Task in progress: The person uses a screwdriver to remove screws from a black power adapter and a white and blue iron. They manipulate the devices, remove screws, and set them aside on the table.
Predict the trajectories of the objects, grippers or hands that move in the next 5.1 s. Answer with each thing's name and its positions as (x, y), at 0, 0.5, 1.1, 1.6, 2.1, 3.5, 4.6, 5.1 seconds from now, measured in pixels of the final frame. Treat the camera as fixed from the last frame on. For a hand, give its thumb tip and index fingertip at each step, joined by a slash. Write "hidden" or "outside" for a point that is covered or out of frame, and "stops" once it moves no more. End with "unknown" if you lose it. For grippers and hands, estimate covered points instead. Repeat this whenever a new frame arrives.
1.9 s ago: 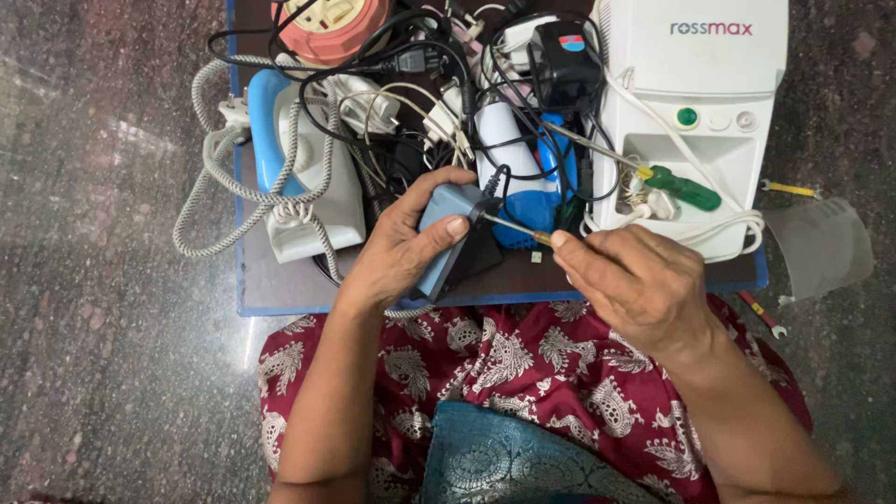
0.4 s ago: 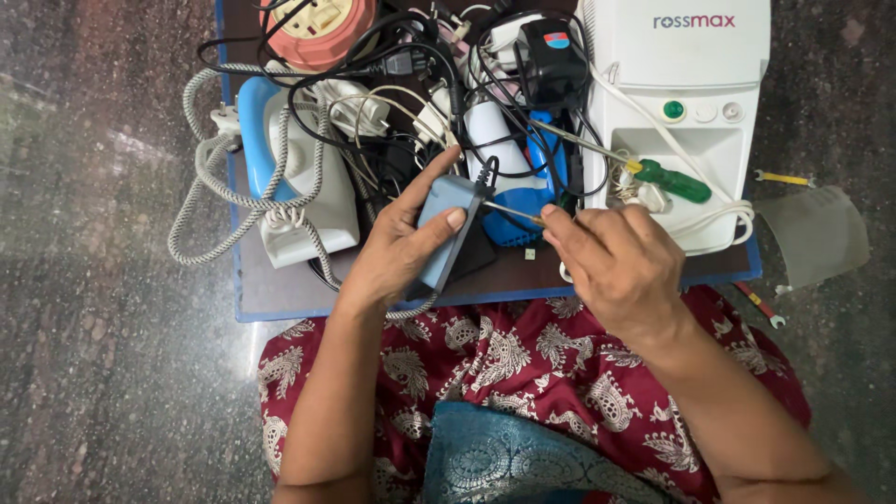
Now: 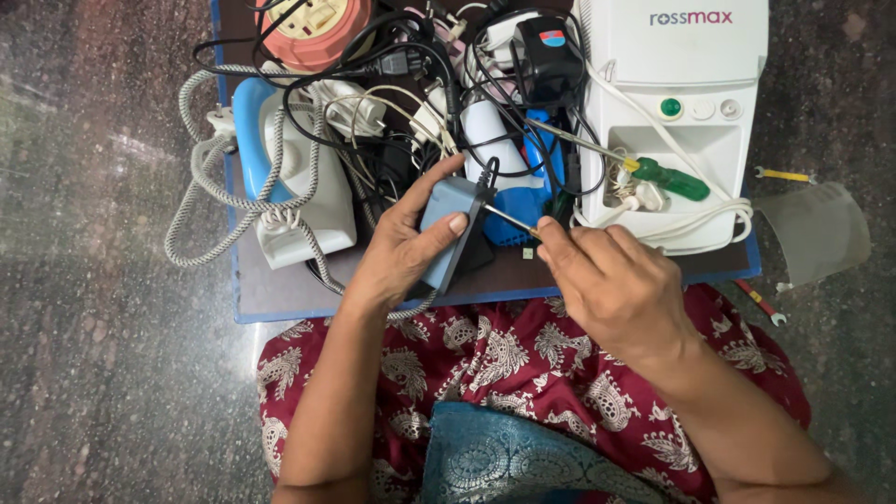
brown-handled screwdriver: (542, 235) (543, 254) (565, 224) (556, 226) (565, 240) (540, 244) (548, 261) (542, 237)
left hand: (466, 220)/(461, 162) (452, 226)/(436, 151) (402, 181)/(454, 162) (411, 188)/(461, 168) (439, 215)/(460, 176) (444, 204)/(460, 172) (449, 217)/(461, 178) (459, 211)/(461, 178)
right hand: (550, 254)/(542, 226) (561, 247)/(526, 253) (579, 249)/(570, 206) (571, 252)/(558, 212) (570, 261)/(558, 224) (551, 261)/(533, 231) (570, 247)/(533, 263) (549, 262)/(541, 228)

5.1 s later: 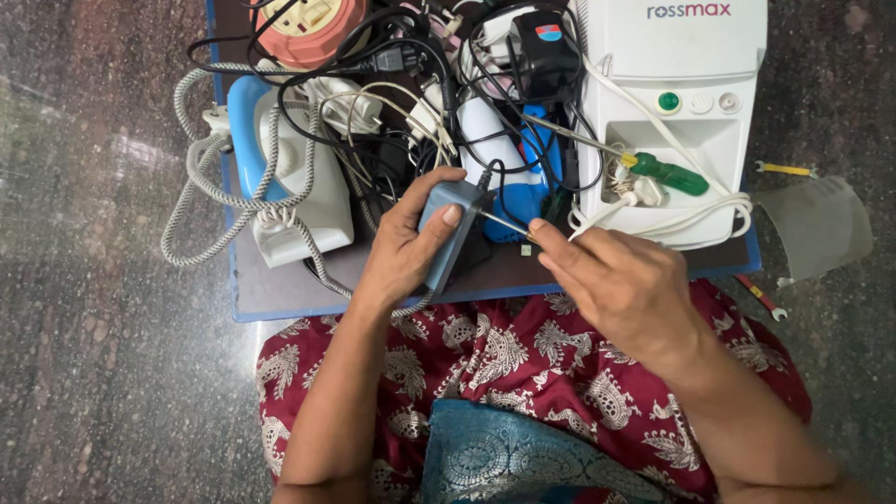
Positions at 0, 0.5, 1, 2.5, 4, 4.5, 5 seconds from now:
right hand: (546, 263)/(538, 229) (544, 265)/(533, 260) (565, 261)/(551, 229) (553, 260)/(544, 224) (558, 259)/(548, 225) (559, 261)/(548, 225) (566, 268)/(555, 230)

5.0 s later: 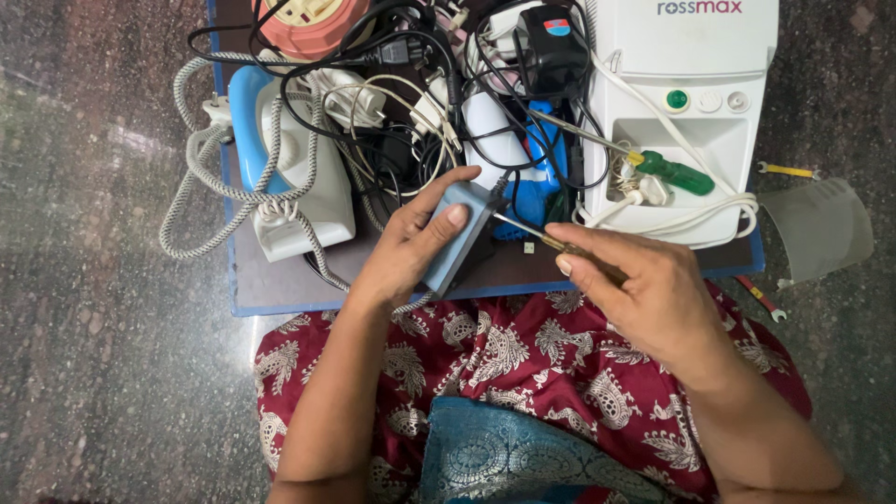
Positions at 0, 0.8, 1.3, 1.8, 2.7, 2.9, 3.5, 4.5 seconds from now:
blue and black corded box unit: (458, 235) (456, 217) (457, 220) (450, 224) (441, 219) (441, 223) (439, 221) (429, 247)
brown-handled screwdriver: (556, 244) (543, 219) (541, 215) (537, 216) (557, 231) (544, 222) (538, 220) (598, 198)
left hand: (464, 208)/(477, 172) (464, 191)/(473, 156) (466, 193)/(473, 162) (459, 191)/(473, 163) (399, 173)/(455, 156) (401, 173)/(458, 158) (399, 175)/(455, 158) (371, 253)/(439, 177)
right hand: (567, 266)/(557, 228) (551, 235)/(540, 210) (549, 230)/(540, 199) (557, 230)/(536, 197) (559, 244)/(554, 211) (555, 237)/(543, 205) (550, 237)/(535, 208) (568, 214)/(576, 160)

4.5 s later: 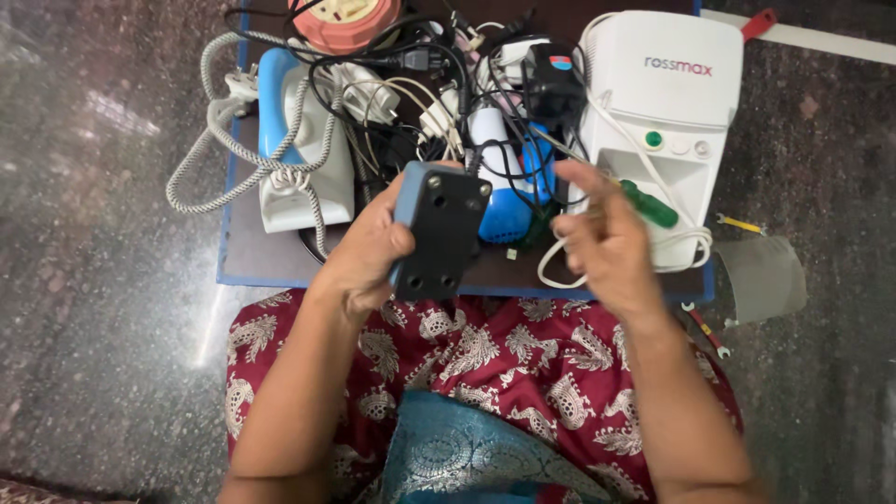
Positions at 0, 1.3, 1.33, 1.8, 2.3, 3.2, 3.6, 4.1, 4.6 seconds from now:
blue and black corded box unit: (440, 231) (381, 83) (413, 105) (529, 295) (461, 216) (506, 209) (558, 184) (635, 74) outside
brown-handled screwdriver: (591, 210) (580, 337) (576, 317) (558, 320) (541, 322) (505, 303) hidden hidden hidden
left hand: (392, 224)/(452, 171) (380, 148)/(358, 34) (392, 171)/(405, 83) (507, 371)/(511, 260) (462, 251)/(459, 178) (511, 233)/(480, 194) (559, 238)/(545, 183) (523, 337)/(535, 324) (498, 278)/(497, 269)
right hand: (563, 222)/(574, 175) (578, 306)/(579, 290) (589, 310)/(590, 298) (545, 243)/(529, 243) (556, 301)/(542, 281) (599, 173)/(536, 185) (594, 153)/(569, 140) (682, 76)/(688, 49) (524, 11)/outside

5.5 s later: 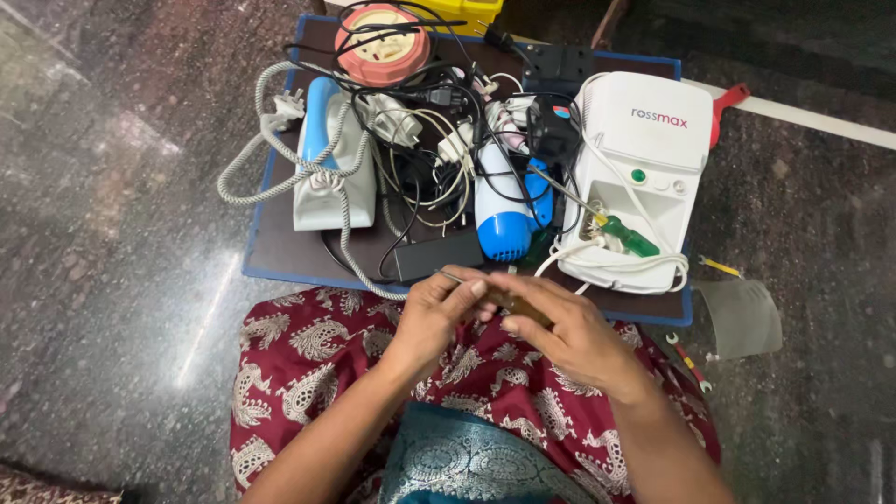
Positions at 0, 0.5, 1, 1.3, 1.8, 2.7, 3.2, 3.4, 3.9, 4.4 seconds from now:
brown-handled screwdriver: (501, 297) (611, 229) (613, 227) (603, 225) (600, 221) (589, 240) (547, 279) (513, 292) (567, 253) (573, 263)
black laptop power adapter: (438, 255) (438, 255) (438, 255) (438, 255) (397, 183) (429, 181) (427, 189) (423, 194) (448, 197) (501, 243)
left hand: (478, 282)/(491, 281) (442, 215)/(436, 191) (403, 161)/(406, 148) (458, 298)/(439, 230) (373, 202)/(418, 177) (389, 176)/(451, 182) (388, 186)/(448, 191) (383, 191)/(445, 196) (466, 236)/(469, 202) (492, 263)/(481, 201)
right hand: (507, 323)/(500, 277) (596, 237)/(598, 235) (594, 239)/(592, 236) (586, 239)/(585, 234) (594, 233)/(578, 229) (584, 245)/(576, 213) (550, 294)/(554, 262) (518, 310)/(521, 282) (563, 281)/(574, 248) (540, 281)/(547, 255)

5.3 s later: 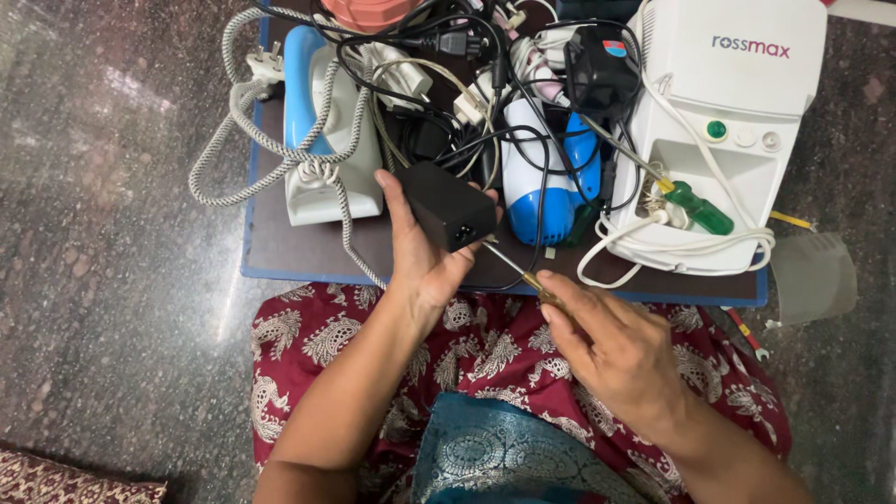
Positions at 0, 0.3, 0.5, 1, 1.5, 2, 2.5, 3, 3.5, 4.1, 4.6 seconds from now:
brown-handled screwdriver: (539, 287) (534, 280) (531, 278) (539, 275) (529, 281) (530, 283) (532, 292) (531, 284) (547, 307) (602, 151) (551, 243)
black laptop power adapter: (447, 206) (453, 208) (455, 209) (431, 203) (430, 203) (436, 207) (429, 206) (433, 204) (424, 211) (403, 230) (336, 230)
left hand: (373, 175)/(457, 184) (383, 178)/(467, 190) (387, 181)/(465, 189) (380, 172)/(440, 176) (372, 169)/(438, 178) (386, 176)/(449, 181) (387, 184)/(447, 184) (398, 185)/(435, 175) (392, 201)/(430, 165) (382, 231)/(408, 163) (260, 227)/(348, 142)
right hand: (549, 311)/(551, 273) (545, 305)/(545, 266) (546, 306)/(533, 272) (549, 302)/(544, 262) (541, 305)/(537, 271) (541, 305)/(535, 270) (533, 298)/(523, 266) (534, 300)/(535, 272) (559, 288)/(536, 294) (602, 185)/(609, 163) (559, 270)/(563, 244)

